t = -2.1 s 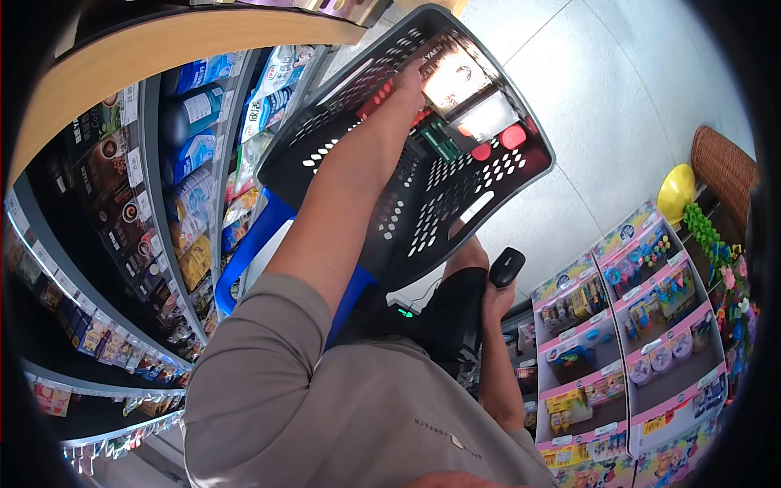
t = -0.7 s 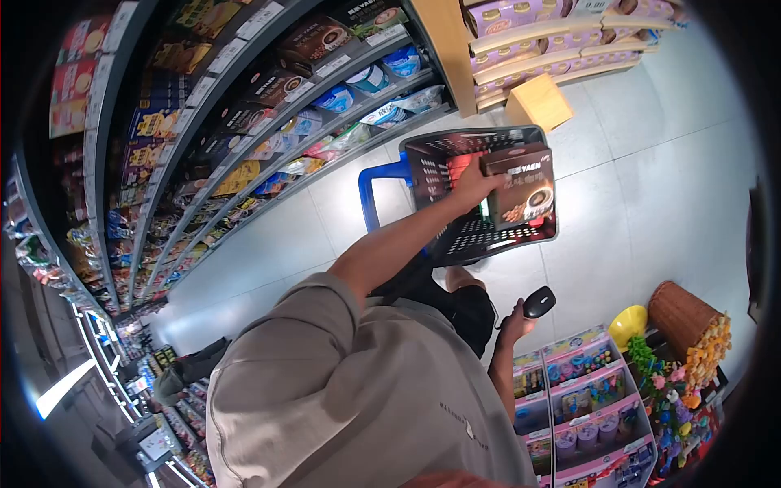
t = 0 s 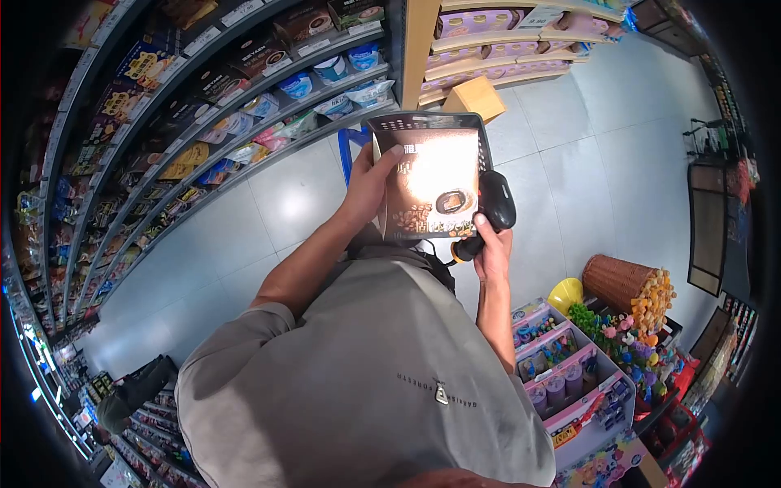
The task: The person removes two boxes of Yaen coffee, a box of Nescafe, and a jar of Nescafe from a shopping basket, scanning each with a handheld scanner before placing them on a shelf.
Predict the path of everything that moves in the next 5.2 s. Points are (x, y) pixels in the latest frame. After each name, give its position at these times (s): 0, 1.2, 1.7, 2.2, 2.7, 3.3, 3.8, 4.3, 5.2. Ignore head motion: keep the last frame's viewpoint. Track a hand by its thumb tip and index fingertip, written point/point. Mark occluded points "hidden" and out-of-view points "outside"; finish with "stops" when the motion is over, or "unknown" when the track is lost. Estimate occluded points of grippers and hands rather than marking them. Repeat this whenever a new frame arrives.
black handheld barcode scanner: (495, 204) (380, 240) (331, 256) (310, 246) (280, 247) (273, 241) (231, 269) (196, 285) (250, 249)
brown Yaen original coffee box: (430, 183) (304, 194) (273, 199) (247, 201) (231, 191) (233, 188) (212, 209) (190, 214) (219, 195)
left hand: (398, 149)/(395, 143) (255, 243)/(256, 187) unknown
right hand: (479, 214)/(484, 196) (349, 242)/(376, 214) (297, 256)/(327, 233) (281, 251)/(307, 224) (252, 255)/(278, 225) (239, 254)/(267, 221) (215, 282)/(216, 262) (200, 295)/(186, 258) (226, 265)/(233, 247)

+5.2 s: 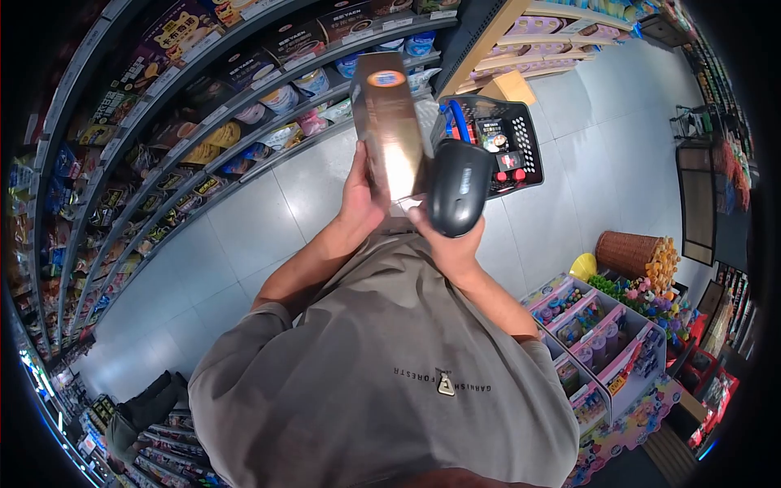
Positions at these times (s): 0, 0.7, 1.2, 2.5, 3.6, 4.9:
black handheld barcode scanner: (459, 188) (502, 177) (488, 158) (473, 159) (456, 162) (488, 97)
brown Yaen original coffee box: (390, 132) (448, 121) (432, 120) (384, 119) (366, 132) (439, 21)
left hand: (359, 142)/(392, 136) (423, 179)/(388, 131) (435, 178)/(393, 133) (350, 152)/(339, 126) (333, 138)/(320, 80) (419, 38)/(430, 17)
right hand: (411, 212)/(426, 188) (481, 178)/(476, 162) (460, 169)/(468, 149) (437, 173)/(450, 156) (417, 182)/(435, 152) (462, 97)/(469, 92)

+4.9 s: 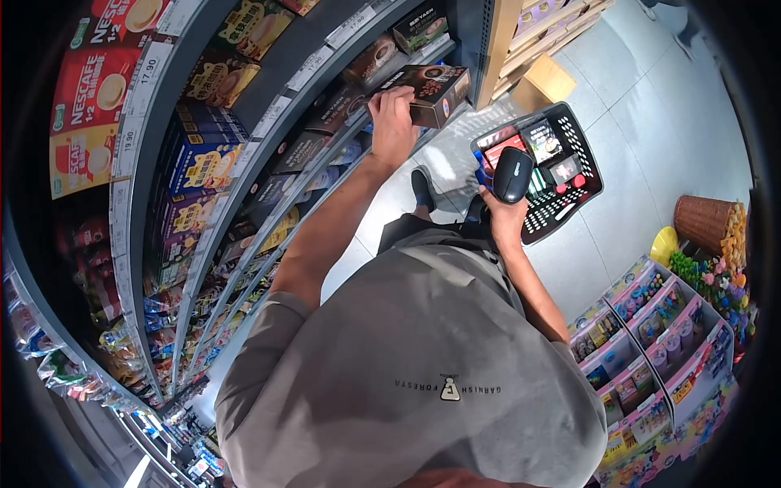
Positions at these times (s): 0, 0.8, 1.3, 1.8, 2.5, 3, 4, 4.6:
black handheld barcode scanner: (511, 176) (481, 96) (434, 55) (428, 48) (421, 56) (437, 63) (478, 93) (496, 115)
brown Yaen original coffee box: (427, 93) (401, 67) (393, 66) (389, 60) (389, 54) stops
left hand: (415, 123)/(413, 98) (388, 86)/(383, 62) (388, 83)/(376, 60) (393, 80)/(376, 58) (391, 66)/(373, 48) (384, 58)/(373, 56) (389, 55)/(370, 39) (389, 57)/(376, 38)
right hand: (482, 189)/(490, 175) (451, 110)/(459, 97) (406, 65)/(412, 57) (404, 58)/(413, 50) (408, 48)/(413, 46) (422, 55)/(427, 51) (455, 98)/(459, 92) (474, 119)/(476, 114)

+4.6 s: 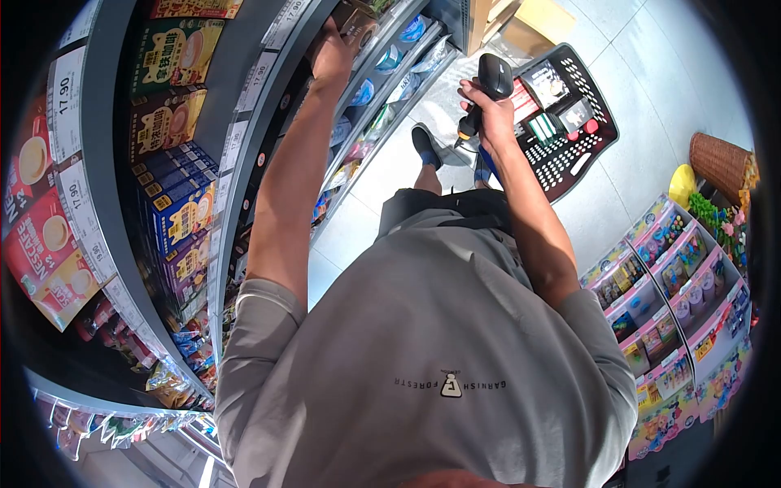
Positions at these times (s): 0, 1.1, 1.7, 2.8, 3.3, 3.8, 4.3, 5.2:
black handheld barcode scanner: (493, 79) (489, 97) (513, 112) (566, 216) (579, 251) (626, 236) (632, 221) (614, 209)
brown Yaen original coffee box: (354, 26) (353, 26) (344, 42) stops
left hand: (351, 31)/(329, 12) (350, 43)/(338, 15) (406, 45)/(402, 23) (423, 190)/(419, 184) (412, 199)/(411, 195) (414, 186)/(408, 180) (548, 144)/(540, 135) (541, 80)/(532, 85)
right hand: (467, 89)/(468, 80) (463, 107)/(466, 100) (489, 123)/(490, 111) (559, 217)/(546, 199) (564, 245)/(563, 237) (616, 226)/(614, 229) (625, 212)/(625, 218) (609, 209)/(605, 207)

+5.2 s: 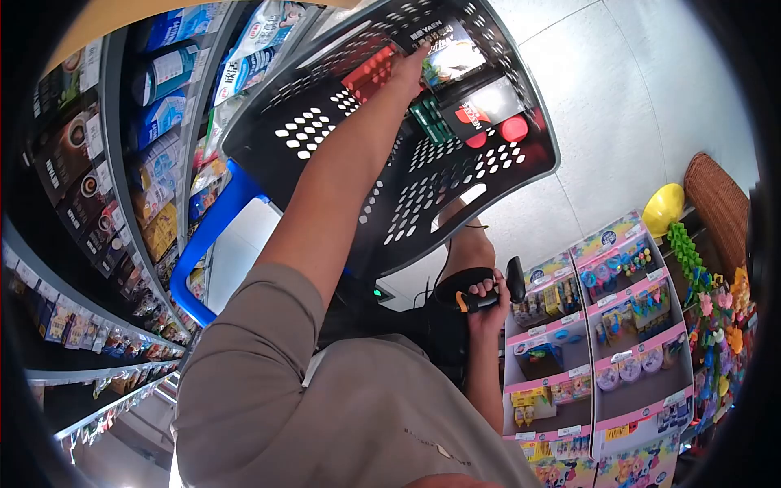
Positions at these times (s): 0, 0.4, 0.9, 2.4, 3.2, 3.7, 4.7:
black handheld barcode scanner: (512, 282) (516, 278) (522, 293) outside outside outside (318, 478)
dark Yaen coconut latte coffee box: (444, 52) (445, 52) (433, 63) (194, 475) (180, 451) (239, 471) (196, 411)
left hand: (429, 41)/(421, 49) (434, 48)/(428, 50) (427, 62)/(404, 59) (197, 452)/(157, 417) (179, 426)/(151, 395) (85, 294)/(83, 266) (130, 1)/outside
right hand: (504, 279)/(497, 274) (508, 278)/(502, 266) (510, 283)/(503, 287) outside/(284, 486) (247, 473)/(252, 461) outside/(329, 476) (279, 464)/(294, 441)

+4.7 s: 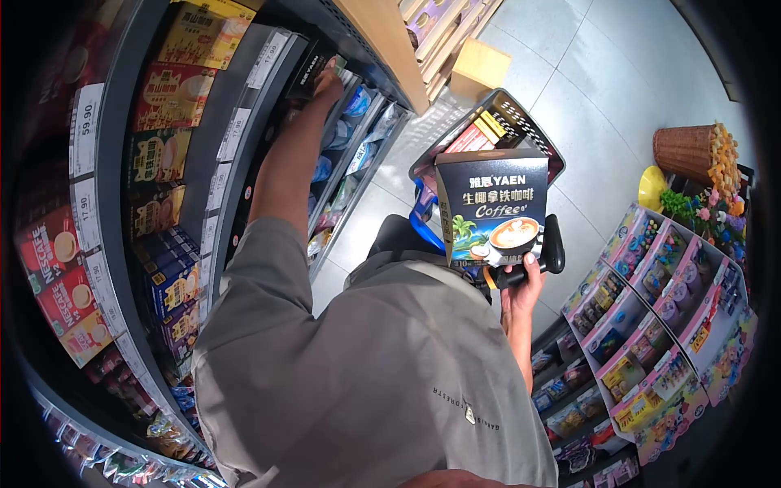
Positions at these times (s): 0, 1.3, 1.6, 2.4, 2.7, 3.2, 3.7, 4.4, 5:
black handheld barcode scanner: (550, 246) (557, 246) (574, 259) (605, 311) (611, 324) (606, 305) (503, 372) (573, 350) (558, 312)
dark Yaen coconut latte coffee box: (493, 207) (495, 203) (515, 224) (523, 281) (534, 290) (547, 275) (488, 291) (465, 270) (478, 301)
left hand: (326, 69)/(325, 69) (418, 193)/(423, 167) (483, 262)/(459, 211) (489, 319)/(473, 273) (507, 335)/(487, 279) (520, 316)/(495, 293) (477, 313)/(452, 319) (449, 312)/(435, 291) (451, 341)/(447, 313)
right hand: (529, 253)/(529, 240) (535, 247)/(531, 244) (553, 260)/(550, 255) (572, 322)/(586, 284) (572, 333)/(591, 300) (581, 315)/(587, 286) (492, 394)/(499, 373) (531, 365)/(561, 322) (522, 332)/(533, 311)

